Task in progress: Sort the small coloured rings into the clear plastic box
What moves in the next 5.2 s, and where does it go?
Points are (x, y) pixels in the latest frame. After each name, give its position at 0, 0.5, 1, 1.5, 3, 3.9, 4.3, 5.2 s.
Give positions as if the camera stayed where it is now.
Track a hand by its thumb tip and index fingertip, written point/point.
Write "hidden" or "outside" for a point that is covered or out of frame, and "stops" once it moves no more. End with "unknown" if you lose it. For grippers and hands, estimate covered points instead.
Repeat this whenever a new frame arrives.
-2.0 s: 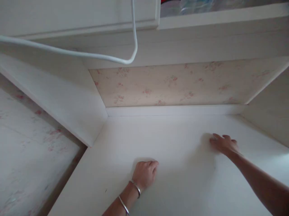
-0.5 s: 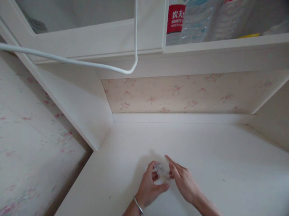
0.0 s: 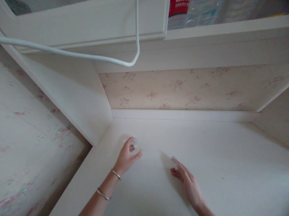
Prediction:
clear plastic box: (135, 147) (125, 138) (148, 161) (157, 175) (183, 186) (180, 197) (182, 192) (224, 155)
clear plastic lid: (174, 162) (169, 165) (162, 157) (161, 172) (185, 183) (180, 194) (182, 189) (224, 153)
bunch of small coloured rings: (136, 148) (130, 138) stops
left hand: (140, 153)/(133, 138) (120, 141)/(129, 131) (156, 168)/(146, 148) (167, 187)/(155, 160) (165, 189)/(166, 183) (162, 189)/(164, 188) (159, 191)/(162, 192) (160, 193)/(163, 194)
right hand: (179, 165)/(172, 159) (171, 173)/(167, 162) (162, 163)/(162, 151) (159, 176)/(158, 161) (185, 195)/(187, 176) (181, 204)/(184, 184) (183, 200)/(187, 179) (215, 154)/(222, 148)

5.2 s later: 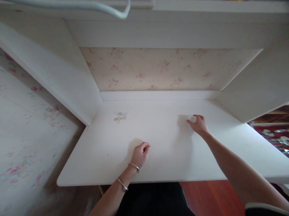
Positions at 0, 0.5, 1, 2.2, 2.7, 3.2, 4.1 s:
left hand: (148, 147)/(150, 148) (148, 146)/(150, 147) (149, 138)/(149, 138) (127, 122)/(128, 120) (126, 114)/(122, 110) (143, 114)/(142, 113) (141, 132)/(143, 135)
right hand: (187, 120)/(193, 116) (191, 118)/(196, 114) (153, 142)/(150, 143) (149, 143)/(147, 146) (149, 143)/(148, 146) (149, 142)/(148, 146) (146, 146)/(144, 147)

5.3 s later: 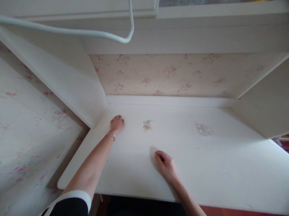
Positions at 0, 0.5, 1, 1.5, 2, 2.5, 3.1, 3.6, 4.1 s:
small yellow ring: hidden hidden hidden hidden (144, 131) (144, 131) (146, 135) (146, 150) (147, 147)
left hand: (123, 120)/(122, 117) (143, 127)/(147, 122) (137, 141)/(139, 139) (138, 147)/(140, 147) (136, 147)/(138, 146) (136, 148)/(137, 147) (136, 149)/(139, 148) (138, 150)/(141, 149) (140, 151)/(142, 150)
right hand: (157, 155)/(155, 155) (157, 154)/(155, 155) (157, 155)/(154, 156) (157, 154)/(155, 155) (152, 150)/(150, 151) (145, 133)/(144, 133) (147, 136)/(146, 137) (150, 153)/(147, 153) (150, 150)/(147, 149)

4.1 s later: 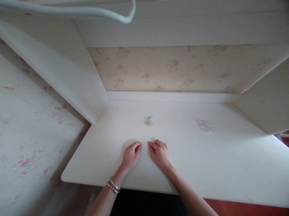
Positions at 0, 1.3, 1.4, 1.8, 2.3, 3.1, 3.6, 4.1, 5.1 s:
small yellow ring: hidden (147, 124) (147, 124) (148, 130) (150, 141) stops
small yellow ring: hidden hidden hidden hidden hidden hidden hidden (148, 123) (149, 133)
left hand: (141, 146)/(143, 145) (148, 127)/(148, 126) (148, 127)/(148, 127) (147, 131)/(148, 132) (149, 142)/(149, 143) (143, 149)/(144, 150) (142, 151)/(143, 152) stops
right hand: (151, 145)/(148, 144) (164, 150)/(160, 149) (163, 150)/(160, 149) (162, 151)/(159, 150) (162, 151)/(158, 150) (159, 147)/(155, 147) (150, 124)/(149, 123) (148, 124)/(148, 124) (150, 134)/(149, 134)

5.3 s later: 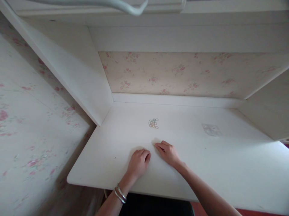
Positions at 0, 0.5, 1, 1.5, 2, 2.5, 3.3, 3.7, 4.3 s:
small yellow ring: hidden hidden hidden (154, 125) (155, 125) (157, 144) stops
left hand: (149, 155)/(151, 156) (150, 156)/(151, 157) (154, 137)/(154, 139) (156, 128)/(155, 126) (155, 128)/(155, 128) (156, 144)/(157, 144) (154, 148)/(156, 148) (150, 156)/(152, 158) (151, 157)/(152, 157)
right hand: (158, 146)/(154, 146) (158, 147)/(154, 146) (168, 148)/(164, 148) (168, 148)/(164, 148) (168, 147)/(164, 148) (167, 148)/(163, 148) (164, 147)/(161, 148) (157, 130)/(155, 129) (156, 134)/(155, 135)

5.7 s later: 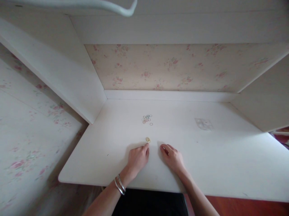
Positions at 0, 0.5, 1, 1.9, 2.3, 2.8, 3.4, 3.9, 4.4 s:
small yellow ring: hidden hidden hidden hidden (143, 122) (143, 122) (145, 122) (144, 132) (145, 137)
left hand: (148, 150)/(149, 144) (149, 147)/(149, 142) (146, 141)/(146, 136) (145, 140)/(145, 137) (144, 141)/(145, 138) (143, 130)/(143, 129) (145, 122)/(145, 123) (143, 133)/(144, 133) (143, 140)/(145, 139)
right hand: (162, 148)/(160, 148) (162, 148)/(160, 149) (153, 143)/(152, 139) (148, 139)/(148, 135) (154, 137)/(152, 135) (154, 135)/(152, 135) (156, 134)/(153, 134) (155, 135)/(152, 135) (154, 132)/(151, 132)

